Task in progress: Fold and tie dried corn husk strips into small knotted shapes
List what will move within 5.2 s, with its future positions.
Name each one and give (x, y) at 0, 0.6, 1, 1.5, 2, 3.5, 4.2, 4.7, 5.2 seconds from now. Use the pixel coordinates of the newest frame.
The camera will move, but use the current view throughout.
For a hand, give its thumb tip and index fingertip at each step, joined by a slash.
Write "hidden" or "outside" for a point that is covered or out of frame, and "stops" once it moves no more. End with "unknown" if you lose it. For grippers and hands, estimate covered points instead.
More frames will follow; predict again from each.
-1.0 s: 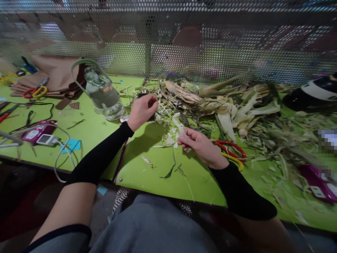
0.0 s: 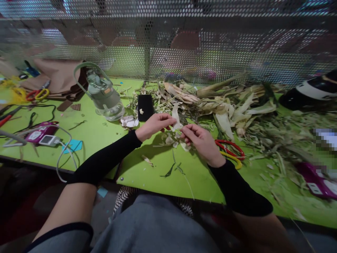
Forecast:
pale dried corn husk strip: (177, 122) (177, 127) (175, 131) (177, 146) (179, 143) (182, 143) (178, 144) (174, 139) (175, 137)
left hand: (177, 120)/(173, 125) (179, 121)/(177, 125) (175, 113)/(176, 121) (185, 134)/(180, 140) (182, 129)/(181, 134) (184, 129)/(182, 129) (186, 130)/(180, 132) (184, 129)/(180, 130) (183, 127)/(181, 131)
right hand: (180, 127)/(181, 132) (175, 133)/(181, 137) (175, 135)/(180, 138) (181, 129)/(181, 131) (183, 130)/(179, 130) (184, 129)/(183, 130) (183, 128)/(184, 129) (183, 129)/(183, 129) (183, 131)/(177, 127)

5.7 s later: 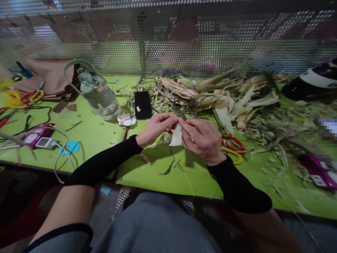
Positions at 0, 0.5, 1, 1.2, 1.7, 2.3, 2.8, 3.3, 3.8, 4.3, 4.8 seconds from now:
left hand: (178, 117)/(178, 123) (183, 122)/(180, 126) (184, 126)/(182, 127) (184, 125)/(181, 128) (181, 124)/(178, 129) (185, 125)/(181, 129) (182, 123)/(179, 127) (184, 126)/(182, 128) (185, 125)/(181, 128) (188, 126)/(181, 128) (185, 126)/(180, 130)
right hand: (183, 130)/(174, 119) (185, 124)/(182, 121) (185, 124)/(184, 124) (184, 124)/(184, 125) (183, 129)/(179, 126) (184, 125)/(183, 126) (184, 129)/(178, 124) (184, 125)/(182, 124) (184, 128)/(181, 125) (184, 125)/(182, 124) (184, 127)/(183, 127)

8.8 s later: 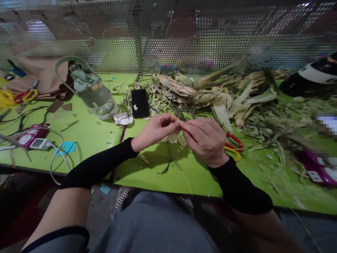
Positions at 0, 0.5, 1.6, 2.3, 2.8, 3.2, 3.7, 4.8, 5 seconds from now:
left hand: (183, 123)/(179, 126) (183, 123)/(181, 125) (174, 126)/(171, 128) (175, 127)/(172, 130) (175, 127)/(171, 131) (174, 127)/(171, 128) stops
right hand: (182, 127)/(176, 123) (182, 124)/(179, 122) (173, 127)/(171, 127) (174, 128)/(173, 128) (174, 131)/(170, 130) (175, 128)/(171, 128) (174, 127)/(172, 127) (175, 128)/(171, 127) (177, 125)/(173, 125)

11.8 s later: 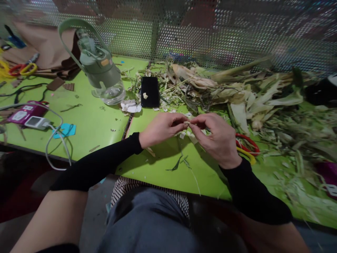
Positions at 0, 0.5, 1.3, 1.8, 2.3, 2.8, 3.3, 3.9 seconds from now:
right hand: (190, 123)/(187, 124) (188, 125)/(185, 126) (187, 124)/(187, 122) (190, 122)/(192, 121) (190, 122)/(193, 121) (192, 120)/(190, 119) (188, 123)/(189, 120) (191, 122)/(195, 122)

